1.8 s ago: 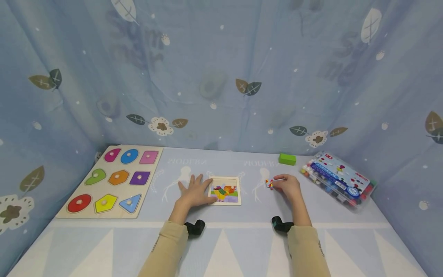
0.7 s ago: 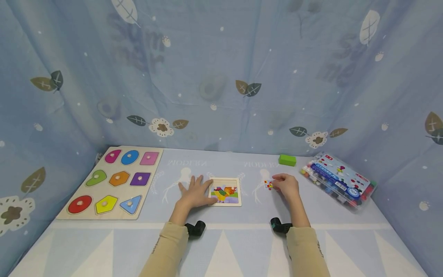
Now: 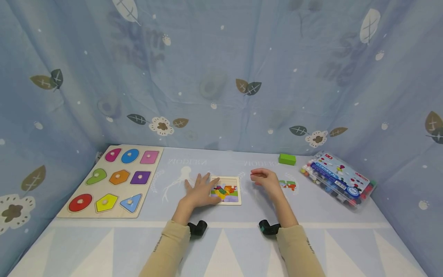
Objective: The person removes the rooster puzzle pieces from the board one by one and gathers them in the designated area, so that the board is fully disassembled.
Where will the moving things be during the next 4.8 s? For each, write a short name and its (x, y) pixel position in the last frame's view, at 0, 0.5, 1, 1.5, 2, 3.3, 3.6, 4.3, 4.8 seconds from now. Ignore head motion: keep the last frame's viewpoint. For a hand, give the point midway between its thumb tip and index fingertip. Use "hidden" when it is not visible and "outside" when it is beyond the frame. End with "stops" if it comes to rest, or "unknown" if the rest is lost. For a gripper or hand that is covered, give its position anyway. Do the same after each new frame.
orange puzzle piece: (233, 190) (233, 190) (233, 190) (233, 188) (236, 180) (278, 180) (283, 181) (295, 186) (297, 194)
left hand: (217, 189) (226, 205) (227, 209) stops
right hand: (250, 175) (238, 181) (234, 190) (233, 191) (238, 181) (281, 176) (287, 177) (298, 183) (298, 193)

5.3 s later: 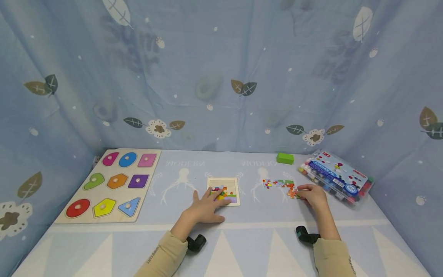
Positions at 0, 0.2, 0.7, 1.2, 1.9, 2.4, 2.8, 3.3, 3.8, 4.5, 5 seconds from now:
green, orange and yellow puzzle piece: (222, 192) (222, 192) (222, 192) (222, 192) (222, 192) (222, 192) (222, 192) (222, 190) (227, 186) (278, 188) (285, 196)
right hand: (296, 192) (295, 190) (289, 179) (268, 175) (239, 175) (225, 180) (220, 190) (220, 190) (226, 180) (277, 183) (283, 192)

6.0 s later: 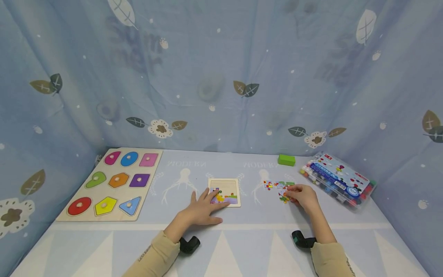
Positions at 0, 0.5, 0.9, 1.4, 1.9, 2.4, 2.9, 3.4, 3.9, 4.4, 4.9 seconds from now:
maroon and green puzzle piece: (216, 191) (216, 191) (216, 191) (216, 191) (216, 191) (216, 191) (216, 191) (215, 191) (216, 191) (216, 189) (225, 183)
right hand: (285, 191) (278, 180) (263, 174) (244, 171) (228, 171) (219, 178) (217, 188) (215, 190) (214, 191) (215, 187) (226, 181)

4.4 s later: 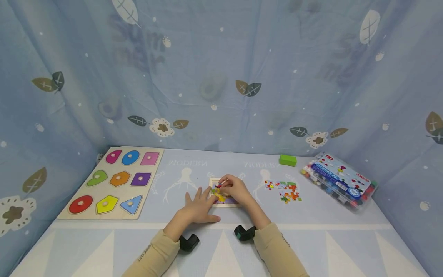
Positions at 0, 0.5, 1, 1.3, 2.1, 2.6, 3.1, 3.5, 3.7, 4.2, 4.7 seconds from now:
maroon and green puzzle piece: (217, 189) (226, 182) (241, 183) (249, 183) (271, 188) (273, 195) stops
right hand: (217, 187) (228, 181) (243, 181) (251, 181) (273, 184) (274, 193) (274, 191) (271, 185) (267, 181) (257, 179) (248, 182)

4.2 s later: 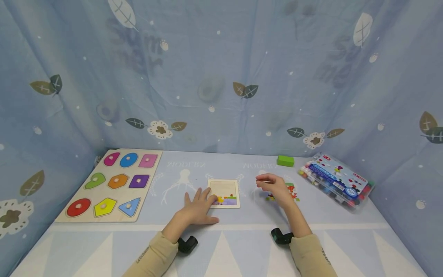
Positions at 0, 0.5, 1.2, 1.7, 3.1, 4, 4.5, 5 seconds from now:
lavender puzzle piece with green stripe: (232, 201) (232, 201) (232, 201) (232, 201) (236, 192) (269, 188) (285, 194) (296, 204)
right hand: (255, 180) (246, 183) (231, 187) (228, 194) (234, 189) (268, 186) (285, 190) (296, 202)

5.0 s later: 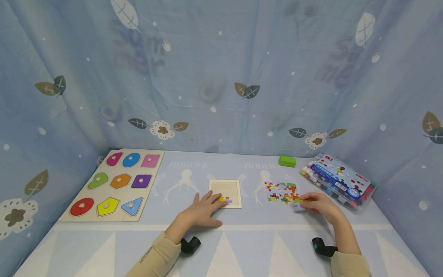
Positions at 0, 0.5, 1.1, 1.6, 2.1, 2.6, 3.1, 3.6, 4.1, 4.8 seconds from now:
right hand: (298, 202) (300, 206) (300, 203) (294, 186) (277, 178) (257, 180) (236, 186) (224, 194) (223, 203) (224, 194)

